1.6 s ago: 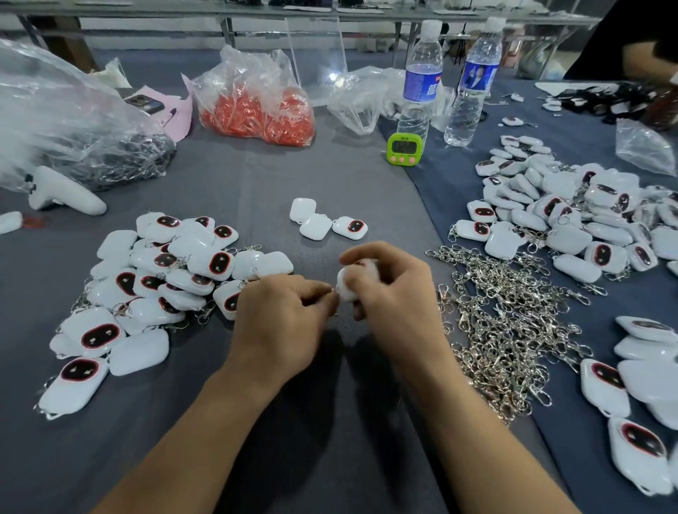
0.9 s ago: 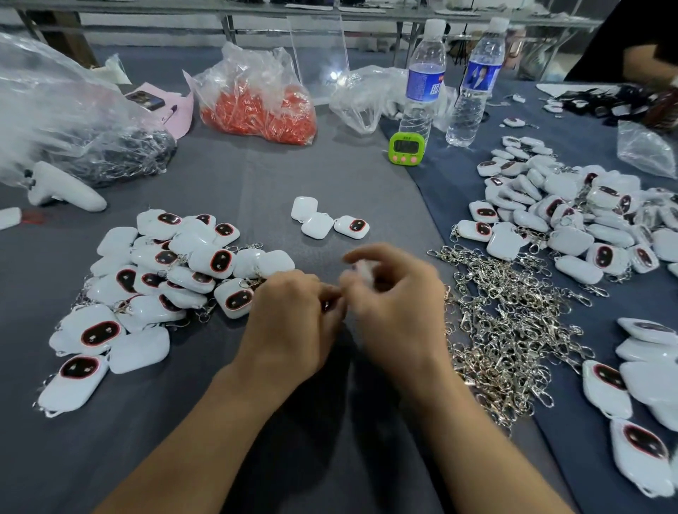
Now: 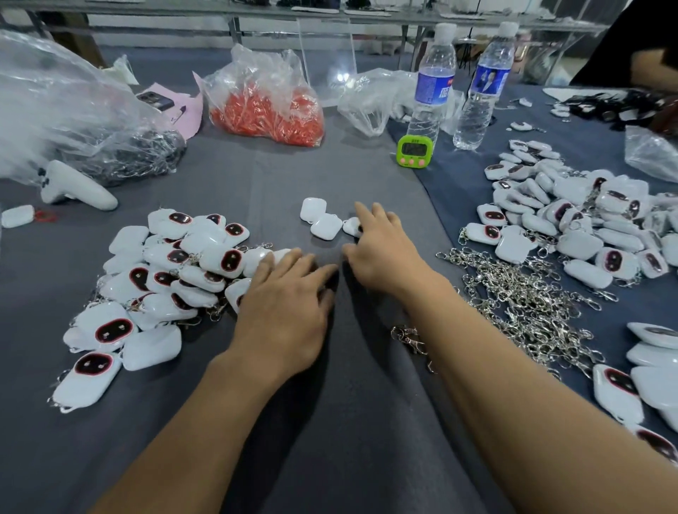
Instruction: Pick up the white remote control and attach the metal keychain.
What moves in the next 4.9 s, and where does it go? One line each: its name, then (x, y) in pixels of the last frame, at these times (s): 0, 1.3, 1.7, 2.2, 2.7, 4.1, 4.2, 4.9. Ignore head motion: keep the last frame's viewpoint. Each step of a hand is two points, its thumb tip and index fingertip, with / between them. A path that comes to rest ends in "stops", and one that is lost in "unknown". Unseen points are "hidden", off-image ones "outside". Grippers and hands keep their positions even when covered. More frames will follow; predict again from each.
white remote control: (353, 226) (392, 280) (394, 282) (402, 277) (397, 278) stops
metal keychain clasp: hidden (363, 305) (361, 303) (365, 302) (367, 301) (364, 303) (363, 302) (352, 296)
left hand: (327, 284)/(332, 262) (354, 284)/(364, 279) (354, 280)/(365, 275) (361, 280)/(365, 268) (360, 281)/(366, 265) (353, 289)/(359, 276) (352, 290)/(361, 279) (340, 282)/(343, 284)
right hand: (348, 248)/(358, 212) (372, 282)/(377, 278) (366, 287)/(362, 286) (370, 281)/(367, 283) (362, 273)/(364, 276) (362, 280)/(360, 278) (362, 283)/(358, 281) (360, 286)/(357, 276)

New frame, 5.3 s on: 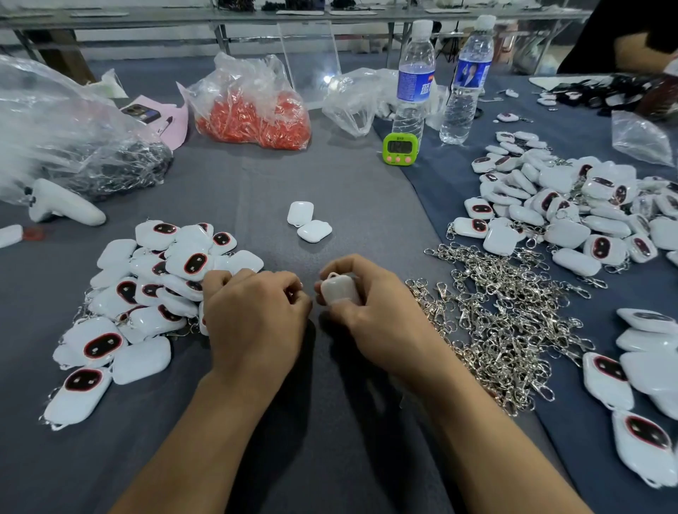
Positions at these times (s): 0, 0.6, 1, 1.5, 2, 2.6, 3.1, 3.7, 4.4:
white remote control: (340, 289) (367, 286) (361, 293) (361, 298) (364, 300) (368, 306) (368, 288) (371, 281) (362, 272)
metal keychain clasp: hidden hidden hidden hidden hidden hidden (351, 303) (356, 299) (335, 300)
left hand: (299, 290)/(295, 297) (338, 310)/(340, 309) (339, 311)/(346, 309) (344, 314)/(347, 306) (342, 324)/(340, 315) (346, 326)/(335, 329) (337, 283)/(347, 278) (357, 290)/(358, 286) (342, 278)/(350, 275)
right hand: (331, 295)/(322, 283) (359, 287)/(354, 267) (350, 289)/(349, 274) (346, 295)/(344, 283) (354, 295)/(350, 287) (362, 304)/(354, 303) (364, 284)/(356, 279) (366, 275)/(355, 270) (357, 267)/(353, 256)

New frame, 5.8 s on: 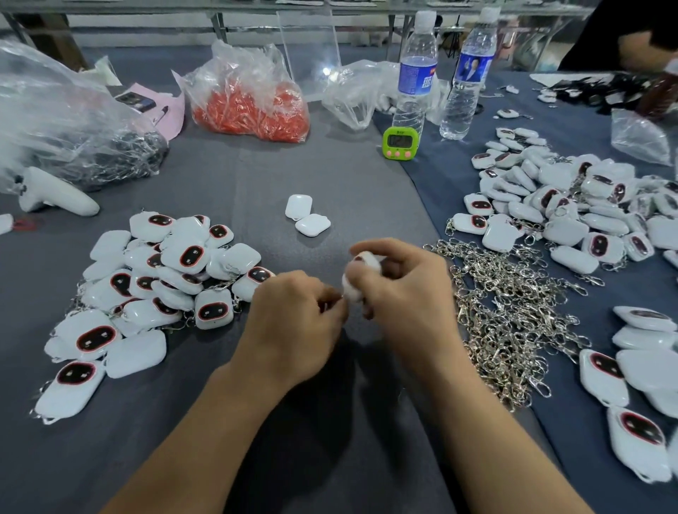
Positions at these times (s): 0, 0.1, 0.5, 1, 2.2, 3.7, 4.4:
white remote control: (360, 274) (350, 278) (359, 269) (297, 272) (254, 266) stops
white remote control: (298, 207) (298, 207) (298, 207) (298, 207) (432, 288) (401, 303) (406, 297)
white remote control: (312, 225) (312, 225) (312, 225) (312, 225) (374, 303) (363, 315) (363, 315)
metal keychain clasp: hidden hidden (330, 290) (272, 282) hidden hidden hidden
left hand: (345, 304)/(328, 318) (325, 321)/(310, 326) (332, 266)/(344, 268) (261, 294)/(267, 292) (371, 305)/(382, 270) (346, 294)/(356, 272) (358, 282)/(363, 269)
right hand: (353, 266)/(351, 255) (335, 283)/(333, 267) (358, 263)/(348, 263) (334, 267)/(335, 235) (441, 268)/(417, 253) (368, 296)/(363, 292) (365, 286)/(361, 293)

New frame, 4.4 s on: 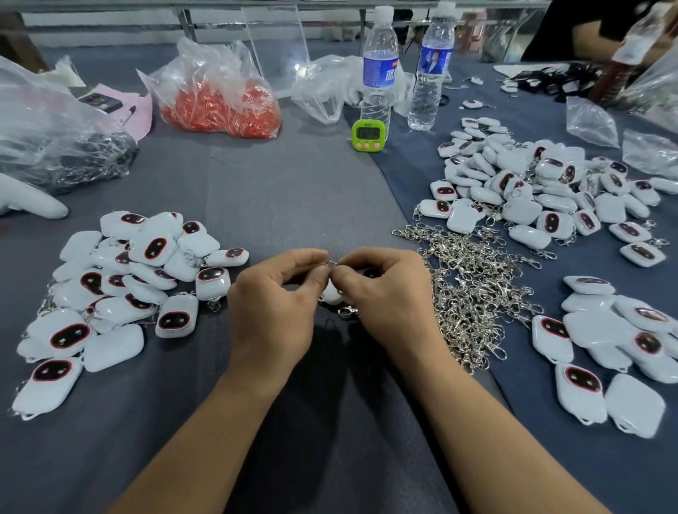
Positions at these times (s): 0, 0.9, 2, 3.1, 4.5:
white remote control: (369, 276) (362, 274) (366, 276) (348, 273) (350, 274)
metal keychain clasp: (331, 267) (331, 268) (332, 284) (326, 297) (327, 274)
left hand: (327, 266)/(330, 253) (326, 267)/(329, 262) (327, 286)/(335, 275) (325, 299)/(325, 294) (325, 273)/(327, 259)
right hand: (335, 270)/(330, 276) (331, 269)/(327, 273) (332, 281)/(326, 284) (341, 284)/(341, 249) (354, 277)/(337, 262)

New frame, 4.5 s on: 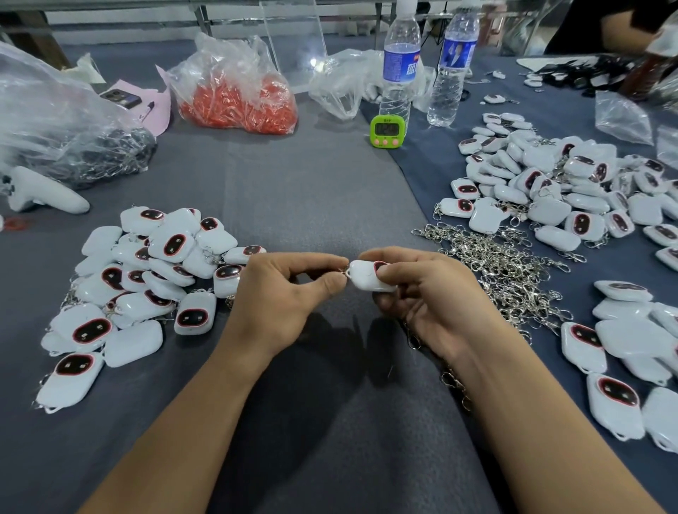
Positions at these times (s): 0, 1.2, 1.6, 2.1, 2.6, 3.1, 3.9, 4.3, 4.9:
white remote control: (372, 276) (375, 267) (372, 273) (374, 267) (372, 263) (372, 268) (368, 268) (366, 267) (301, 267)
metal keychain clasp: (346, 274) (355, 295) (344, 288) (345, 293) (344, 260) (345, 278) (347, 282) (344, 275) (274, 262)
left hand: (345, 273)/(348, 259) (356, 272)/(363, 282) (348, 282)/(342, 299) (351, 276)/(346, 299) (351, 267)/(354, 261) (348, 280)/(344, 294) (347, 288)/(346, 301) (354, 274)/(347, 297) (264, 265)/(273, 272)
right hand: (374, 278)/(358, 262) (375, 269)/(360, 253) (374, 273)/(359, 258) (376, 268)/(361, 250) (372, 266)/(359, 247) (375, 268)/(357, 251) (372, 263)/(357, 247) (372, 264)/(361, 246) (396, 259)/(387, 241)

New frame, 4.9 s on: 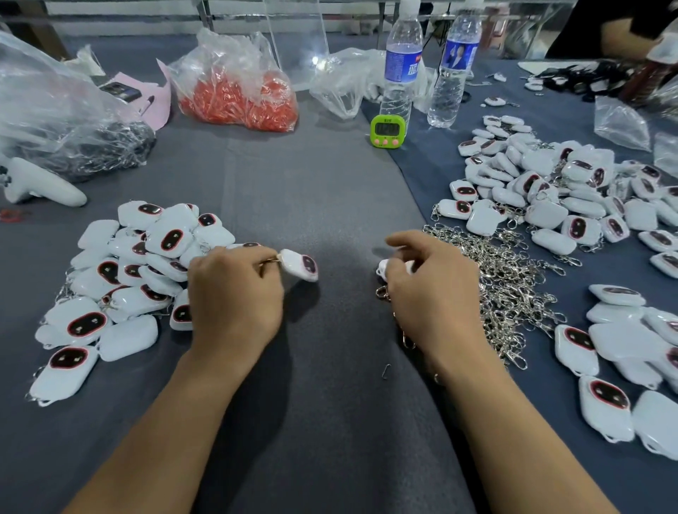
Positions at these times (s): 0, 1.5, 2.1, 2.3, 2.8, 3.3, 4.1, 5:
white remote control: (299, 265) (248, 271) stops
white remote control: (392, 270) (386, 248) (392, 259) (400, 259) (403, 257) (392, 261) (395, 260) (390, 271)
left hand: (261, 262)/(270, 269) (346, 277)/(354, 263) (348, 276)/(357, 262) (348, 278)/(356, 264) (342, 282)/(357, 274) (344, 269)/(349, 266) (348, 271)/(352, 267) (353, 281)/(356, 287)
right hand: (393, 258)/(384, 241) (370, 264)/(372, 252) (353, 275)/(349, 267) (354, 276)/(356, 270) (358, 275)/(361, 272) (351, 273)/(347, 266) (351, 273)/(352, 272) (360, 277)/(353, 278)

